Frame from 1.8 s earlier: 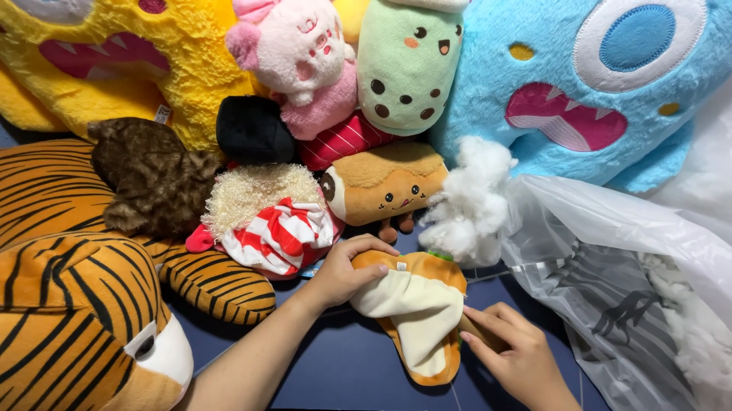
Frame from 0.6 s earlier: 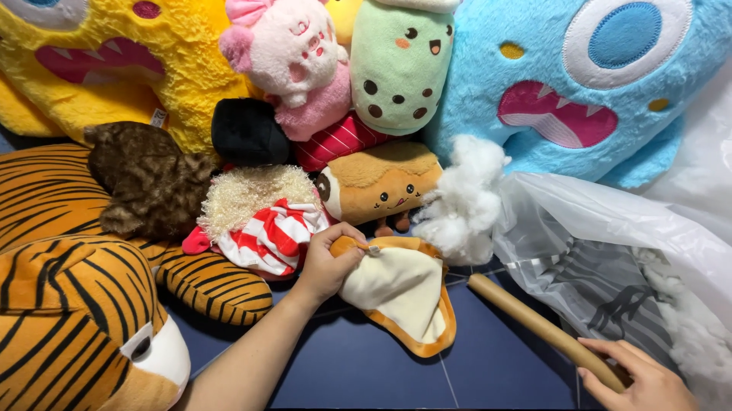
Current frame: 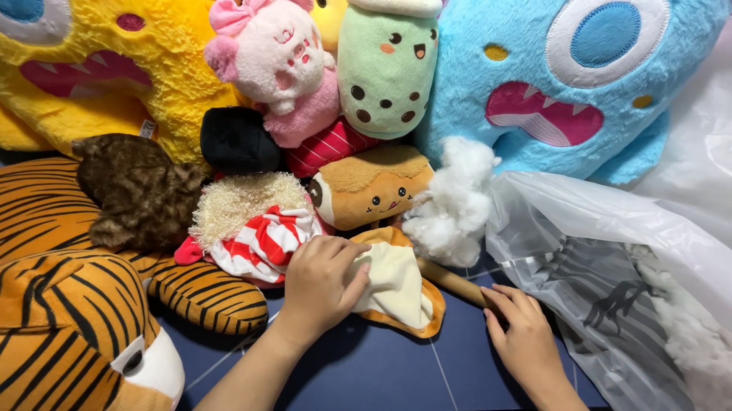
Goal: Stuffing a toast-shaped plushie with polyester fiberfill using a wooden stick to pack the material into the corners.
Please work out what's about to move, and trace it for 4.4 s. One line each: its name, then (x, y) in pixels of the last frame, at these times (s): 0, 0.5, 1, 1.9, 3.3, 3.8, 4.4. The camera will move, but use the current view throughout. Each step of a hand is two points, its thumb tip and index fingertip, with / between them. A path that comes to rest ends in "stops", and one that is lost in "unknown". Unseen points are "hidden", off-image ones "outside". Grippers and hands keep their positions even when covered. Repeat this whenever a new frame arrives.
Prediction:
cream and brown toast plushie: (393, 283) (394, 288) (393, 287) (391, 286) (372, 272) (365, 284) (369, 286)
small tuft of white fiberfill: hidden hidden (452, 167) (516, 254) (425, 288) (412, 307) (441, 307)
left hand: (367, 264)/(366, 252) (373, 270)/(373, 264) (368, 269)/(371, 265) (362, 260)/(360, 254) (400, 303)/(390, 300) (403, 317)/(391, 317) (399, 321)/(392, 317)
right hand: (489, 312)/(483, 289) (471, 185)/(470, 140) (465, 174)/(463, 161) (521, 249)/(512, 227) (430, 293)/(434, 285) (401, 308)/(391, 295) (457, 305)/(432, 288)

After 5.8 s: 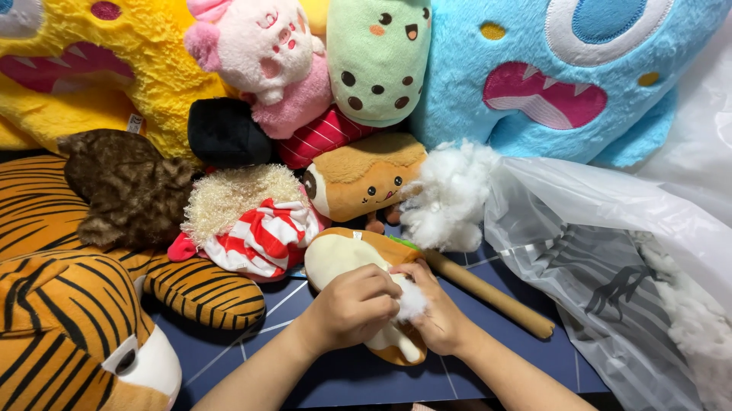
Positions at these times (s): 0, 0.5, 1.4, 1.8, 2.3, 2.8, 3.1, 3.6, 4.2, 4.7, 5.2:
cream and brown toast plushie: (364, 285) (367, 282) (387, 290) (395, 293) (390, 307) (391, 310) (392, 309) (393, 311) (394, 326) (371, 351) (396, 308)
wooden stick: (488, 293) (488, 293) (488, 293) (488, 293) (488, 293) (488, 293) (480, 298) (521, 331) (485, 339) (433, 345) (469, 318)
left hand: (393, 306)/(389, 311) (397, 301)/(402, 300) (371, 256)/(359, 229) (361, 254)/(359, 241) (385, 300)/(397, 256) (374, 294)/(389, 254) (373, 294)/(390, 252) (373, 301)/(393, 252) (380, 300)/(404, 267) (369, 261)/(364, 264) (382, 298)/(389, 254)
right hand: (413, 315)/(387, 276) (402, 300)/(399, 294) (395, 311)/(412, 313) (396, 314)/(408, 287) (397, 322)/(390, 320) (483, 316)/(476, 291) (485, 332)/(478, 294) (550, 364)/(539, 331) (502, 358)/(482, 327) (450, 357)/(432, 335) (487, 341)/(481, 313)

